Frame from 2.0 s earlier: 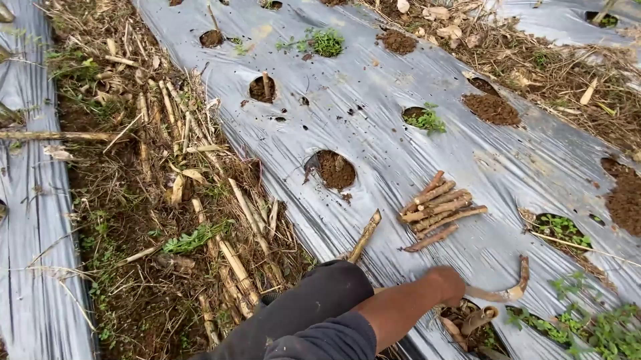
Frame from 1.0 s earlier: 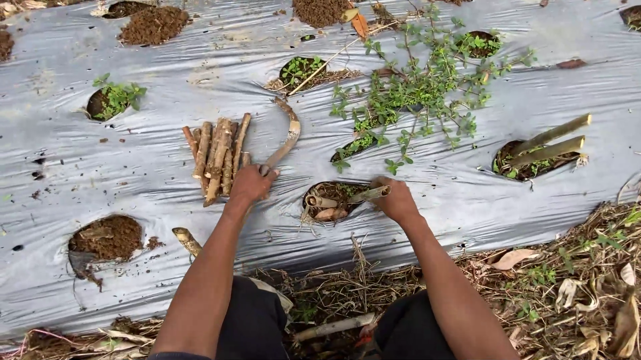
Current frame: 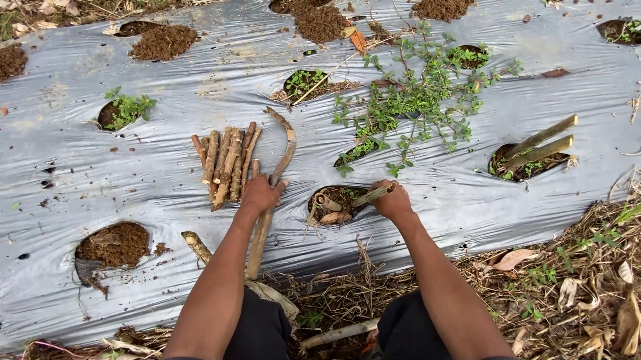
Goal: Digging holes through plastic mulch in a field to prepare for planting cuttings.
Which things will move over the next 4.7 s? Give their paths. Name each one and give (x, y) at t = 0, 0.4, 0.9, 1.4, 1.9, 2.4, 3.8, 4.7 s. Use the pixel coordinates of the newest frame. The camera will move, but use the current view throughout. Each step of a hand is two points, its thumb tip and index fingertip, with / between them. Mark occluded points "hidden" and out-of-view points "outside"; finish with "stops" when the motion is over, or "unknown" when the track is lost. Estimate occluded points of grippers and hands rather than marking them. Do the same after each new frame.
sickle with wooden handle: (271, 188) (272, 189) (272, 191) (273, 190) (274, 190) (274, 193) (273, 193) (262, 176)
cut greenish stalk: (373, 195) (376, 195) (375, 195) (377, 192) (372, 182) (340, 224) (352, 218) (436, 186)
left hand: (287, 186)/(277, 195) (287, 186)/(278, 195) (287, 190)/(278, 195) (288, 191)/(280, 194) (288, 191)/(281, 195) (289, 198)/(276, 198) (286, 199)/(279, 200) (279, 184)/(266, 192)
right hand: (373, 199)/(373, 197) (372, 204)/(376, 198) (375, 194)/(379, 194) (358, 206)/(371, 206) (357, 189)/(352, 187) (341, 233)/(338, 227) (360, 222)/(361, 222) (422, 202)/(420, 217)

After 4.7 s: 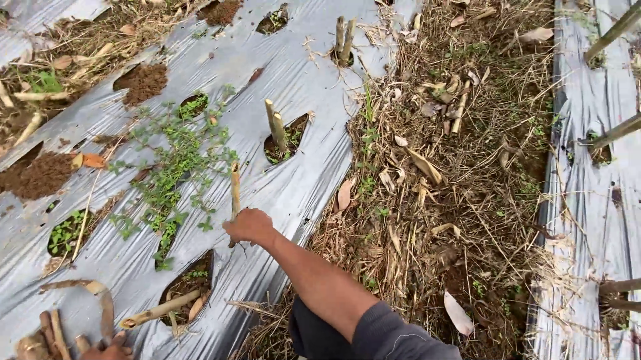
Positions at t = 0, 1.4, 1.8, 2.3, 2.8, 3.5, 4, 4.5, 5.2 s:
cut greenish stalk: (235, 203) (326, 196) stops
left hand: (130, 324)/(126, 342) (121, 331)/(122, 336) (119, 330)/(119, 334) (117, 329)/(123, 342) (117, 328)/(123, 339) (124, 329)/(127, 335) (125, 326)/(127, 334) (125, 325)/(127, 334) (120, 326)/(123, 335)

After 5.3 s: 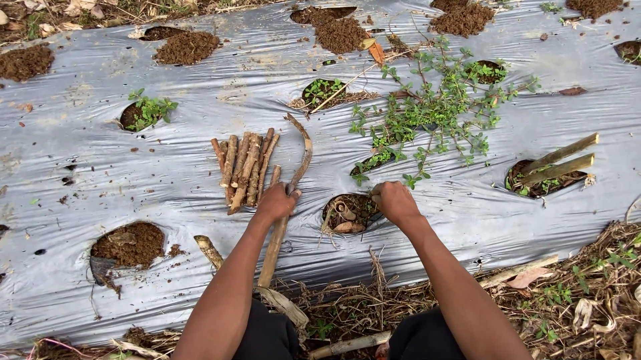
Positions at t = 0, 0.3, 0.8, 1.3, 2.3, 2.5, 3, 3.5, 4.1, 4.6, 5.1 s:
right hand: (376, 198)/(375, 200) (370, 211)/(372, 213) (373, 208)/(371, 210) (372, 217)/(373, 216) (356, 230)/(359, 233) (376, 214)/(376, 211) (360, 248)/(361, 245) (343, 237)/(340, 239) (336, 234)/(338, 243) (350, 244)/(354, 249) (355, 236)/(367, 224)

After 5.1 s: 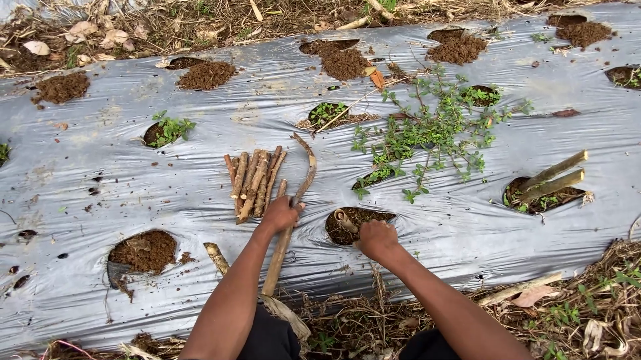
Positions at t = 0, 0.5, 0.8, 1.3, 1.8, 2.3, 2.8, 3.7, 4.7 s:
old stalk stump with roots: (346, 222) (345, 221) (344, 220) (377, 191) (389, 201) (352, 238) (350, 239) (391, 209) (395, 249)
right hand: (355, 247)/(367, 236) (343, 229)/(352, 229) (337, 226)/(349, 227) (353, 208)/(367, 213) (364, 213)/(369, 216) (359, 237)/(350, 227) (347, 241)/(351, 240) (367, 214)/(377, 231) (361, 240)/(370, 244)

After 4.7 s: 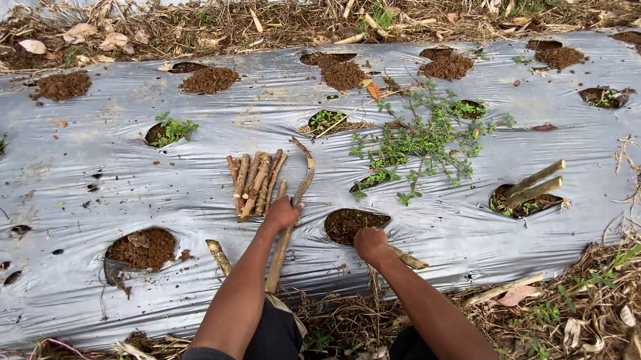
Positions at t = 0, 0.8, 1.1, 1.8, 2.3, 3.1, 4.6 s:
sickle with wooden handle: (292, 206) (295, 208) (297, 200) (283, 234) (276, 243) (278, 230) (277, 237)
old stalk stump with roots: (391, 252) (424, 244) (407, 244) (403, 245) (403, 242) (409, 237) (403, 230)
left hand: (302, 208)/(298, 214) (303, 211)/(299, 214) (310, 207)/(298, 203) (300, 241)/(287, 250) (297, 240)/(284, 247) (296, 237)/(283, 242) (295, 235)/(283, 239)
right hand: (358, 243)/(366, 248) (381, 231)/(387, 233) (375, 235)/(376, 230) (376, 239)/(380, 236) (379, 235)/(382, 237) (383, 246)/(384, 232) (386, 228)/(386, 226)

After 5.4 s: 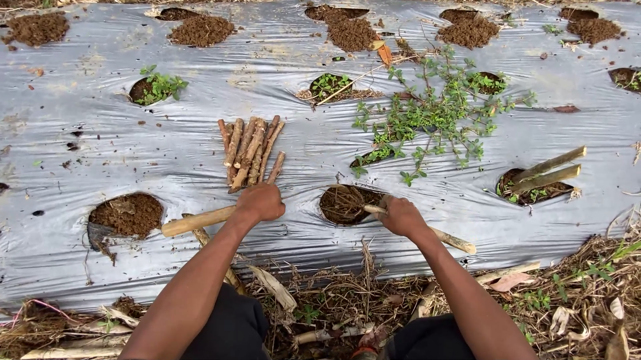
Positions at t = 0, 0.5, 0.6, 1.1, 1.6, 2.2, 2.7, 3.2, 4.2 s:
sickle with wooden handle: (265, 207) (277, 205) (271, 209) (283, 199) (274, 201) (272, 203) (280, 174) (305, 167) (291, 143)
old stalk stump with roots: (406, 220) (403, 217) (402, 219) (403, 215) (404, 219) (404, 216) (399, 204) hidden hidden
left hand: (283, 208)/(273, 211) (295, 211)/(282, 215) (292, 213)/(281, 216) (295, 208)/(283, 212) (293, 205)/(282, 210) (289, 209)/(278, 211) (296, 168)/(284, 171) (310, 163)/(310, 168) (294, 140)/(292, 138)
right hand: (376, 217)/(382, 213) (377, 216)/(381, 210) (377, 218)/(381, 212) (378, 220)/(381, 209) (383, 222)/(384, 213) (385, 219)/(384, 208) (397, 209)/(395, 205) (438, 246)/(439, 240) (362, 226)/(358, 215)

